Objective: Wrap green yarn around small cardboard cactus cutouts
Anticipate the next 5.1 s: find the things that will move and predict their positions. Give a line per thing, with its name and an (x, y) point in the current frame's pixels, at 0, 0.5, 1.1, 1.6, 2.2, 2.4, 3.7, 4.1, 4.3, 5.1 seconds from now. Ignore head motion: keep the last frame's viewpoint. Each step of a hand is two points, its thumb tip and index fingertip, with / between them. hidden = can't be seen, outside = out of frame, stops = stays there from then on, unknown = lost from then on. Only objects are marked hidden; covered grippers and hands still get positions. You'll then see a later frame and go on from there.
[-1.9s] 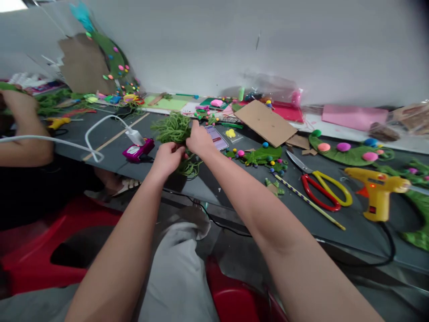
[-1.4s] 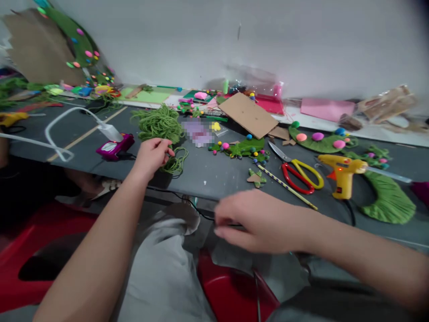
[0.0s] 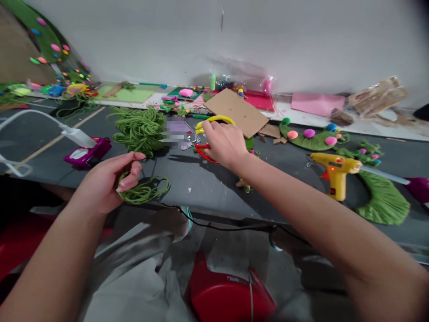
red and yellow handled scissors: (201, 139) (194, 140) (184, 136) (188, 140) (173, 136) (171, 135) (287, 162) (323, 174) stops
large pile of green yarn: (141, 130) (141, 130) (141, 130) (147, 127) (147, 129) (147, 130) (117, 110) stops
length of green yarn: (144, 190) (141, 189) (140, 191) (141, 192) (141, 194) (140, 194) (188, 164) (245, 198) (246, 202) (202, 189)
left hand: (135, 158)/(143, 159) (130, 158)/(139, 158) (132, 157)/(139, 158) (137, 159)/(143, 163) (138, 160)/(140, 171) (138, 160)/(139, 172) (192, 142)/(199, 135) (246, 169)/(256, 160) (247, 177)/(256, 167) (200, 157)/(196, 157)
right hand: (210, 141)/(207, 132) (205, 143)/(199, 134) (197, 138)/(192, 130) (199, 142)/(198, 131) (186, 135)/(179, 126) (184, 131)/(178, 128) (296, 169)/(294, 164) (264, 185)/(250, 177) (259, 202)/(250, 189) (289, 167)/(295, 183)

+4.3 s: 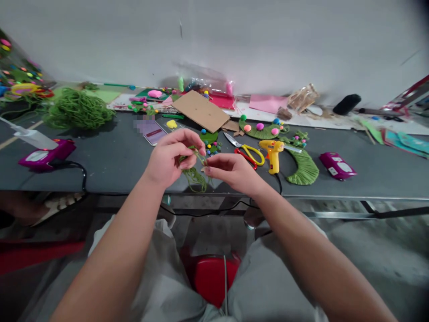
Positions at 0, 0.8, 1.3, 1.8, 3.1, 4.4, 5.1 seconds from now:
length of green yarn: (196, 174) (167, 174) (242, 209) (246, 192) (227, 197) (232, 191) (226, 200)
left hand: (194, 155)/(198, 147) (167, 150)/(164, 150) (231, 234)/(232, 249) (198, 159)/(197, 159) (217, 157)/(217, 156) (218, 167)/(223, 164) (206, 164)/(206, 161)
right hand: (204, 172)/(203, 168) (226, 148)/(236, 160) (260, 133)/(266, 156) (228, 166)/(220, 163) (232, 156)/(227, 155) (217, 170)/(216, 163) (218, 169)/(219, 173)

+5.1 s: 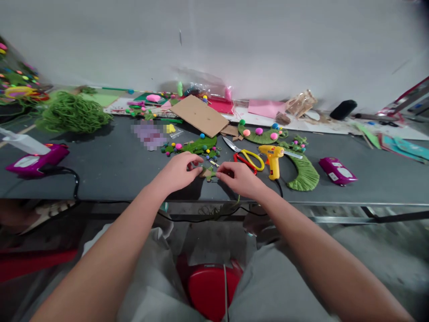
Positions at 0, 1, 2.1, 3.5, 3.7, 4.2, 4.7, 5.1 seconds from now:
length of green yarn: (225, 207) (228, 208) (230, 206) (229, 207) (229, 207) (230, 207) stops
small star-shaped cardboard cutout with green yarn: (208, 174) (206, 168) (214, 168) (216, 171) (215, 172) (217, 169) (217, 165) (213, 170)
left hand: (204, 170)/(204, 166) (208, 172)/(207, 167) (219, 169)/(212, 162) (220, 182)/(217, 168) (220, 182)/(217, 168) (218, 177)/(216, 164) (221, 174)/(216, 161) (216, 179)/(212, 169)
right hand: (217, 175)/(218, 179) (221, 176)/(221, 179) (220, 174)/(221, 177) (222, 178)/(223, 181) (223, 178)/(224, 181) (226, 175)/(226, 177) (226, 170)/(227, 172) (226, 175)/(227, 177)

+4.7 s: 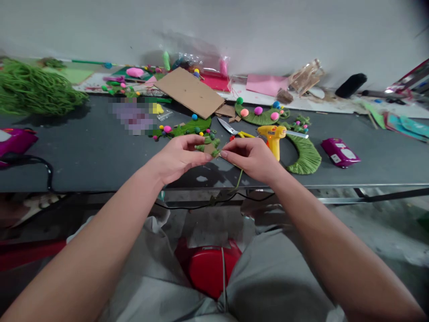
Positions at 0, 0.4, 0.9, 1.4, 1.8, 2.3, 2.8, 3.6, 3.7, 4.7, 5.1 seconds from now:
length of green yarn: (229, 193) (228, 191) (224, 193) (225, 195) (226, 195) (227, 196) (219, 197) (227, 192) stops
small star-shaped cardboard cutout with green yarn: (210, 148) (207, 154) (209, 159) (210, 161) (210, 161) (210, 157) (208, 141) (214, 150) (214, 149) (206, 140) (209, 142)
left hand: (214, 158)/(210, 143) (210, 165)/(206, 154) (214, 168)/(212, 157) (214, 172)/(212, 160) (213, 170)/(212, 159) (213, 166)/(214, 156) (215, 149)/(208, 142) (221, 161)/(215, 153) (221, 160)/(216, 152) (214, 150)/(207, 145) (215, 152)/(210, 147)
right hand: (221, 154)/(222, 157) (221, 159)/(223, 161) (217, 164)/(219, 166) (216, 167)/(219, 168) (216, 166)/(219, 168) (221, 160)/(222, 163) (211, 158)/(212, 168) (225, 152)/(227, 157) (227, 150)/(229, 155) (214, 151)/(211, 155) (220, 146)/(219, 149)

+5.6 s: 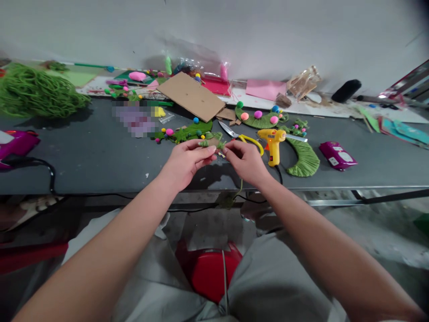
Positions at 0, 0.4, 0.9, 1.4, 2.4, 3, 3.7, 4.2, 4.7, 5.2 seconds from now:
small star-shaped cardboard cutout with green yarn: (212, 143) (209, 143) (214, 150) (209, 141) (212, 147) (213, 149) (214, 152) (211, 144) (201, 142) (204, 142)
left hand: (218, 149)/(214, 145) (215, 153)/(212, 149) (220, 156)/(215, 152) (214, 147)/(209, 145) (218, 155)/(214, 149) (219, 156)/(214, 150) (219, 157)/(216, 152) (215, 152)/(214, 145) (209, 145)/(205, 143) (211, 145)/(206, 144)
right hand: (223, 150)/(221, 156) (218, 158)/(214, 162) (227, 149)/(225, 154) (215, 154)/(214, 162) (224, 148)/(223, 153) (224, 154)/(223, 157) (224, 155)/(225, 157) (220, 146)/(220, 152) (210, 150)/(209, 153) (213, 156)/(211, 160)

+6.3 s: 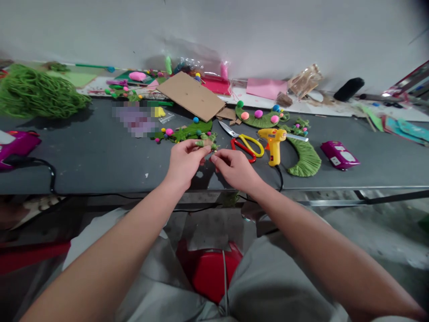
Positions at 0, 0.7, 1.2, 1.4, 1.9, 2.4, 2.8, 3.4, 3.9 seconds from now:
length of green yarn: (231, 199) (237, 198) (235, 196) (239, 195) (239, 197) (234, 196) (241, 194) (239, 199) (236, 195)
small star-shaped cardboard cutout with green yarn: (207, 143) (206, 145) (209, 146) (214, 153) (211, 142) (210, 146) (215, 152) (199, 138) (209, 139)
left hand: (215, 149)/(210, 147) (214, 150)/(210, 147) (215, 154)/(212, 152) (219, 158)/(215, 154) (217, 149)/(212, 147) (218, 155)/(212, 152) (221, 159)/(216, 155) (209, 141)/(203, 139) (216, 147)/(211, 143)
right hand: (213, 158)/(215, 168) (217, 159)/(217, 168) (217, 159)/(217, 165) (227, 148)/(226, 154) (222, 160)/(221, 165) (214, 162)/(212, 168) (234, 143)/(235, 149) (209, 159)/(209, 167) (221, 138)/(222, 144)

